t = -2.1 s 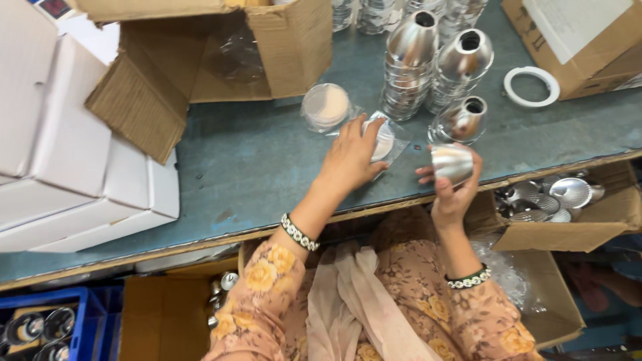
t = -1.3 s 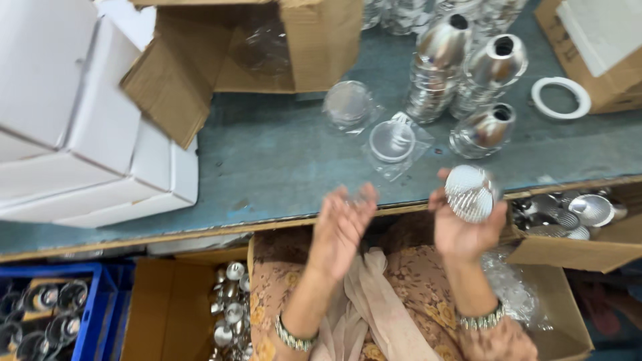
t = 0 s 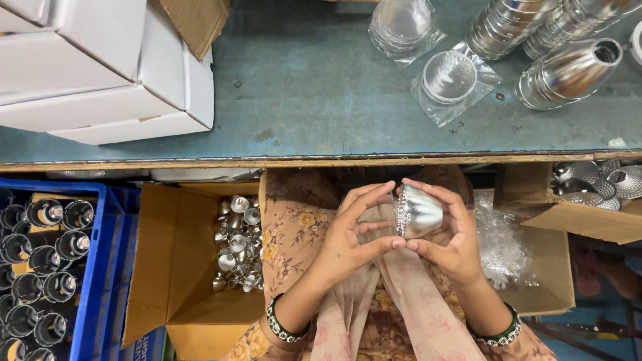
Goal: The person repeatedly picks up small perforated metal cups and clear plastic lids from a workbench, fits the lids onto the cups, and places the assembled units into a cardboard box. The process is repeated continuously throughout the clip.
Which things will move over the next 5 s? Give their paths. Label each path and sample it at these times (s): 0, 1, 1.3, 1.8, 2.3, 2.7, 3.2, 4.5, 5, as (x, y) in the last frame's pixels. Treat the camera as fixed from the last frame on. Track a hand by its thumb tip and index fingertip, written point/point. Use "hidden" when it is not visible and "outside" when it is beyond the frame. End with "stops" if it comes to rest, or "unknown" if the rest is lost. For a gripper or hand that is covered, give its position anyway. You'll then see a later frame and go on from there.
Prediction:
silver dimpled metal cup: (419, 212) (420, 221) (415, 223) (401, 231) (404, 229) (409, 212) (401, 227) (373, 209) (374, 227)
clear round plastic lid: (399, 211) (402, 220) (396, 222) (401, 233) (404, 236) (409, 216) (401, 227) (369, 208) (372, 226)
left hand: (401, 245)/(393, 186) (402, 250)/(399, 191) (400, 252)/(396, 196) (403, 256)/(396, 205) (398, 245)/(390, 209) (401, 231)/(386, 191) (393, 216)/(400, 196) (357, 197)/(374, 195) (361, 209)/(378, 207)
right hand: (410, 245)/(425, 188) (409, 255)/(425, 197) (409, 253)/(417, 198) (401, 234)/(405, 207) (409, 235)/(405, 216) (421, 211)/(417, 193) (410, 225)/(411, 209) (388, 238)/(399, 193) (368, 254)/(384, 222)

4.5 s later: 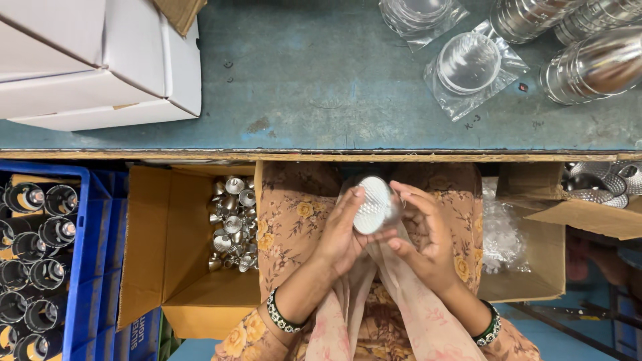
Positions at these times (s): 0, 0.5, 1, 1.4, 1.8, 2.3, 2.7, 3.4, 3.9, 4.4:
silver dimpled metal cup: (374, 206) (375, 225) (483, 202) (618, 182) (614, 189) stops
clear round plastic lid: (370, 205) (374, 224) (482, 198) hidden hidden hidden hidden hidden hidden hidden
silver dimpled metal cup: (610, 62) (610, 62) (610, 62) (610, 62) (610, 62) (608, 63) (619, 62) (548, 111) (551, 118) (509, 188)
clear round plastic lid: (468, 62) (468, 62) (468, 62) (468, 62) (468, 62) (468, 62) (468, 62) (474, 68) (468, 63) (414, 177)
left hand: (359, 193)/(376, 190) (362, 205)/(380, 203) (363, 211)/(381, 219) (379, 221)/(386, 220) (387, 217)/(392, 214) (390, 240)/(389, 233) (393, 242)/(394, 232) (478, 104)/(495, 43) (466, 93)/(482, 31) (391, 172)/(394, 157)
right hand: (391, 242)/(405, 193) (369, 256)/(387, 224) (491, 217)/(510, 200) (611, 167)/outside (615, 115)/outside (576, 66)/(630, 62) (585, 63)/(631, 56) (600, 113)/(555, 120) (603, 117)/(553, 115) (538, 187)/(498, 169)

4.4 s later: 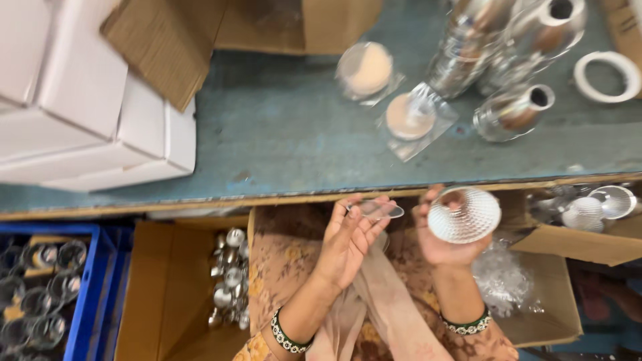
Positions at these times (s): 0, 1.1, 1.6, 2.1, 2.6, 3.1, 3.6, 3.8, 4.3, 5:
silver dimpled metal cup: (463, 215) (392, 246) (391, 248) (390, 250) (374, 250) (362, 254) (380, 253) (382, 259) (383, 262) (373, 288)
clear round plastic lid: (375, 210) (369, 249) (368, 249) (368, 252) (365, 253) (359, 256) (381, 258) (383, 264) (383, 266) (373, 288)
left hand: (354, 207)/(360, 194) (380, 285)/(368, 227) (385, 289)/(372, 230) (384, 288)/(371, 227) (380, 285)/(370, 230) (370, 285)/(366, 239) (375, 276)/(360, 226) (374, 271)/(374, 239) (374, 270)/(371, 241) (366, 271)/(371, 261)
right hand: (494, 213)/(457, 200) (402, 262)/(413, 254) (405, 258)/(415, 258) (403, 261)/(413, 260) (387, 269)/(398, 231) (366, 277)/(377, 235) (387, 262)/(390, 233) (392, 263)/(393, 242) (392, 258)/(394, 249) (384, 275)/(382, 262)

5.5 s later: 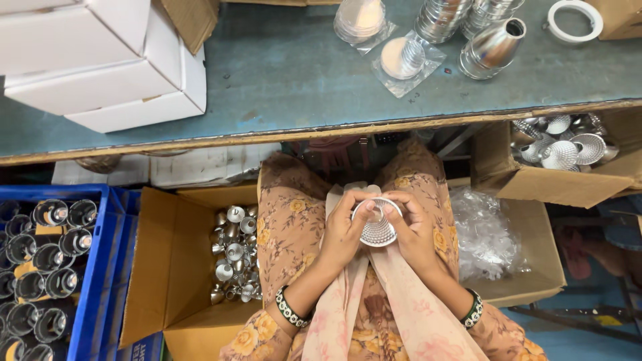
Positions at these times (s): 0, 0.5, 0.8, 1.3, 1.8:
silver dimpled metal cup: (377, 222) (384, 220) (383, 223) (393, 212) (396, 210)
clear round plastic lid: (377, 222) (384, 220) (383, 223) (392, 212) (396, 213)
left hand: (370, 203)/(374, 197) (373, 206)/(378, 195) (373, 207)/(382, 198) (384, 212)/(379, 191) (386, 214)/(388, 193)
right hand: (388, 208)/(386, 198) (400, 202)/(396, 196) (398, 208)/(393, 202) (413, 203)/(407, 197) (400, 211)/(402, 201)

